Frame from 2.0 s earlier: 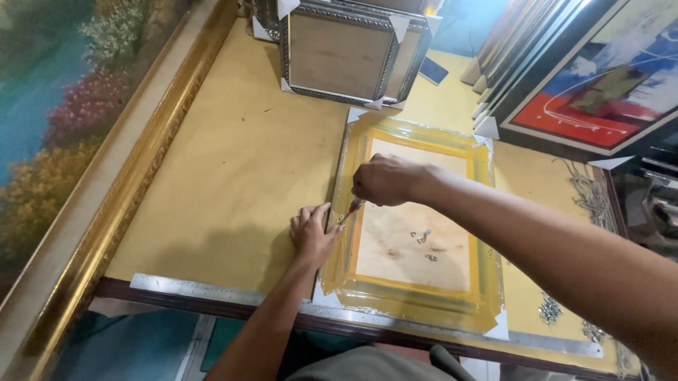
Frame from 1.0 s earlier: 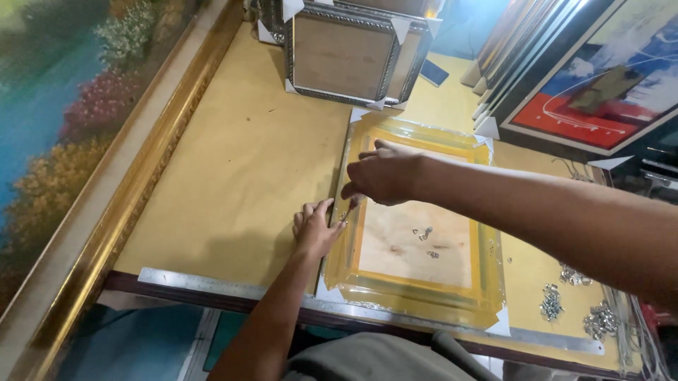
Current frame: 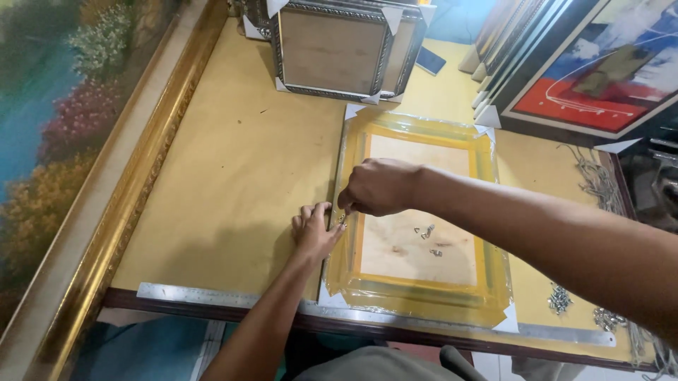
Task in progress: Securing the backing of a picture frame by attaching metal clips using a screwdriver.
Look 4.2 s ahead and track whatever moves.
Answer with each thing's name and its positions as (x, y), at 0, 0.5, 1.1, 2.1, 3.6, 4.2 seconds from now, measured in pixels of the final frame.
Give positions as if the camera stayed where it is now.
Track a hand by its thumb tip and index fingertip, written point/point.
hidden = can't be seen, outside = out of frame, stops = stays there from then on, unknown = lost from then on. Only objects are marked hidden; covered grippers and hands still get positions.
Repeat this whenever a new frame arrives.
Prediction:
red-handled screwdriver: (349, 210) (384, 215) (419, 223) (487, 245) (457, 236) (464, 231)
left hand: (340, 228)/(329, 207) (343, 228)/(332, 206) (342, 226)/(346, 231) (377, 271)/(385, 287) (434, 247)/(436, 244) (438, 253)/(441, 252)
right hand: (348, 208)/(350, 211) (407, 208)/(410, 223) (442, 237)/(422, 238) (479, 267)/(475, 260) (458, 257)/(457, 245) (458, 244)/(455, 241)

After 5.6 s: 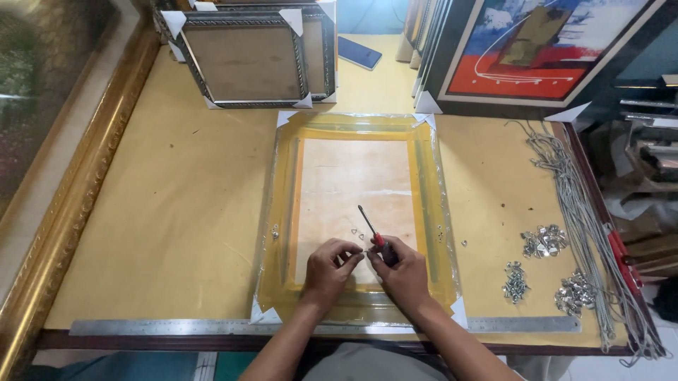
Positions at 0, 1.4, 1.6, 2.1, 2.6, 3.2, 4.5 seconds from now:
red-handled screwdriver: (377, 239) (373, 219) (361, 217) (354, 226) (403, 209) (391, 223) (383, 222)
small metal hanger clip: (364, 251) (346, 239) (342, 236) (343, 235) (359, 226) (363, 232) (362, 235)
small triangular metal ring: (361, 236) (361, 236) (364, 235) (371, 231) (378, 228) (371, 234) hidden
left hand: (365, 255)/(362, 252) (343, 241)/(340, 240) (340, 238)/(338, 236) (340, 237)/(338, 235) (357, 228)/(354, 229) (361, 234)/(358, 232) (362, 237)/(361, 236)
right hand: (370, 255)/(372, 239) (365, 237)/(368, 233) (362, 238)/(362, 233) (361, 242)/(365, 236) (380, 225)/(381, 215) (375, 239)/(371, 232) (369, 238)/(368, 232)

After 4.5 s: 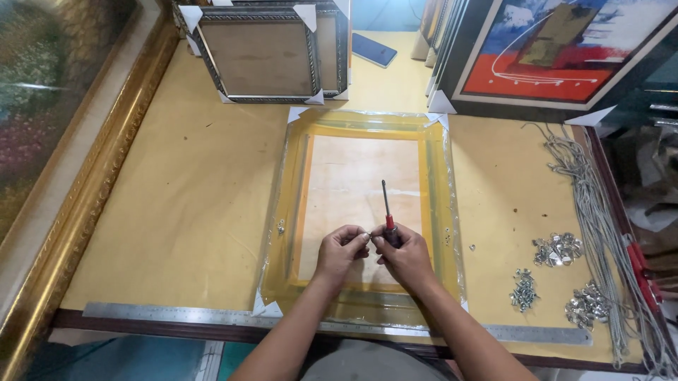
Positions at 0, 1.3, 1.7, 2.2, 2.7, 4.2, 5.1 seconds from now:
red-handled screwdriver: (390, 222) (396, 225) (394, 228) (383, 217) (354, 216) (402, 218) (385, 220)
small metal hanger clip: (369, 235) (371, 238) (368, 240) (345, 232) (345, 232) (369, 233) (372, 234)
small triangular metal ring: (359, 230) (359, 230) (359, 230) (359, 230) hidden (373, 233) (374, 233)
left hand: (368, 237)/(367, 235) (371, 242)/(370, 237) (369, 241)/(368, 238) (344, 229)/(344, 228) (345, 232)/(345, 230) (370, 238)/(367, 232) (371, 237)/(369, 232)

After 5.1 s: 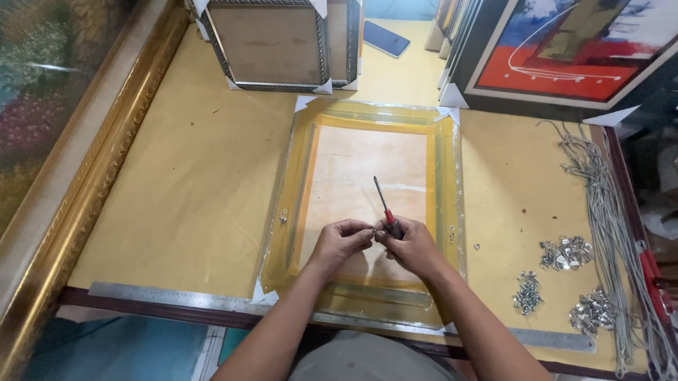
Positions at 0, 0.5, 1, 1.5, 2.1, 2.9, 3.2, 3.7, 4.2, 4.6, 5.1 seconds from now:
red-handled screwdriver: (389, 216) (390, 215) (389, 214) (390, 210) (441, 215) (549, 280) (536, 265) (549, 266) (502, 262) (462, 250) (480, 260)
small metal hanger clip: (375, 230) (374, 229) (373, 228) (373, 225) (376, 237) (498, 290) (499, 284) (497, 285) (447, 244) (437, 242) (440, 238)
left hand: (374, 233)/(372, 227) (377, 236)/(372, 227) (372, 229)/(373, 226) (371, 229)/(373, 224) (372, 239)/(373, 235) (492, 290)/(500, 287) (497, 287)/(500, 289) (492, 289)/(497, 290) (444, 247)/(444, 245) (435, 246)/(434, 248) (437, 243)/(438, 245)
right hand: (373, 236)/(372, 231) (375, 234)/(372, 230) (375, 233)/(372, 232) (377, 228)/(375, 231) (420, 220)/(412, 216) (541, 286)/(546, 280) (530, 271)/(540, 268) (538, 270)/(544, 269) (493, 277)/(494, 264) (474, 274)/(453, 228) (484, 277)/(467, 267)

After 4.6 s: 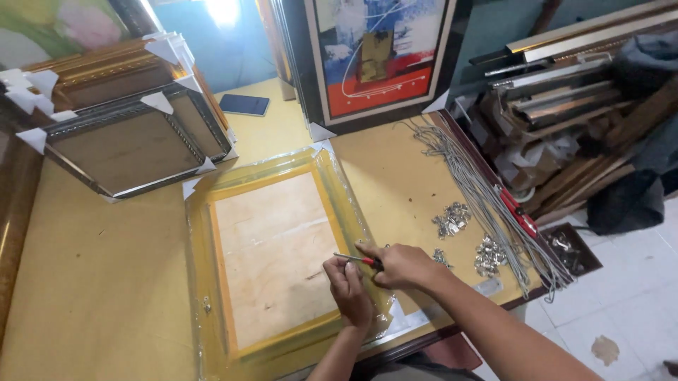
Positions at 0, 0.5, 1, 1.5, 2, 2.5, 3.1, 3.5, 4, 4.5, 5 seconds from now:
red-handled screwdriver: (368, 260) (384, 262) (417, 243) (414, 247) (409, 246) stops
small metal hanger clip: (349, 261) (351, 257) (393, 253) stops
left hand: (348, 266)/(348, 268) (349, 262)/(351, 263) (396, 254)/(388, 248) (390, 255)/(390, 253) stops
right hand: (382, 276)/(356, 244) (391, 275)/(378, 272) (401, 251)/(405, 250) (401, 255)/(401, 252) (394, 257)/(394, 253) (395, 255)/(396, 251) (397, 253)/(396, 252) (396, 251)/(394, 252) (397, 246)/(396, 257) (395, 249)/(396, 256) (392, 251)/(395, 257)

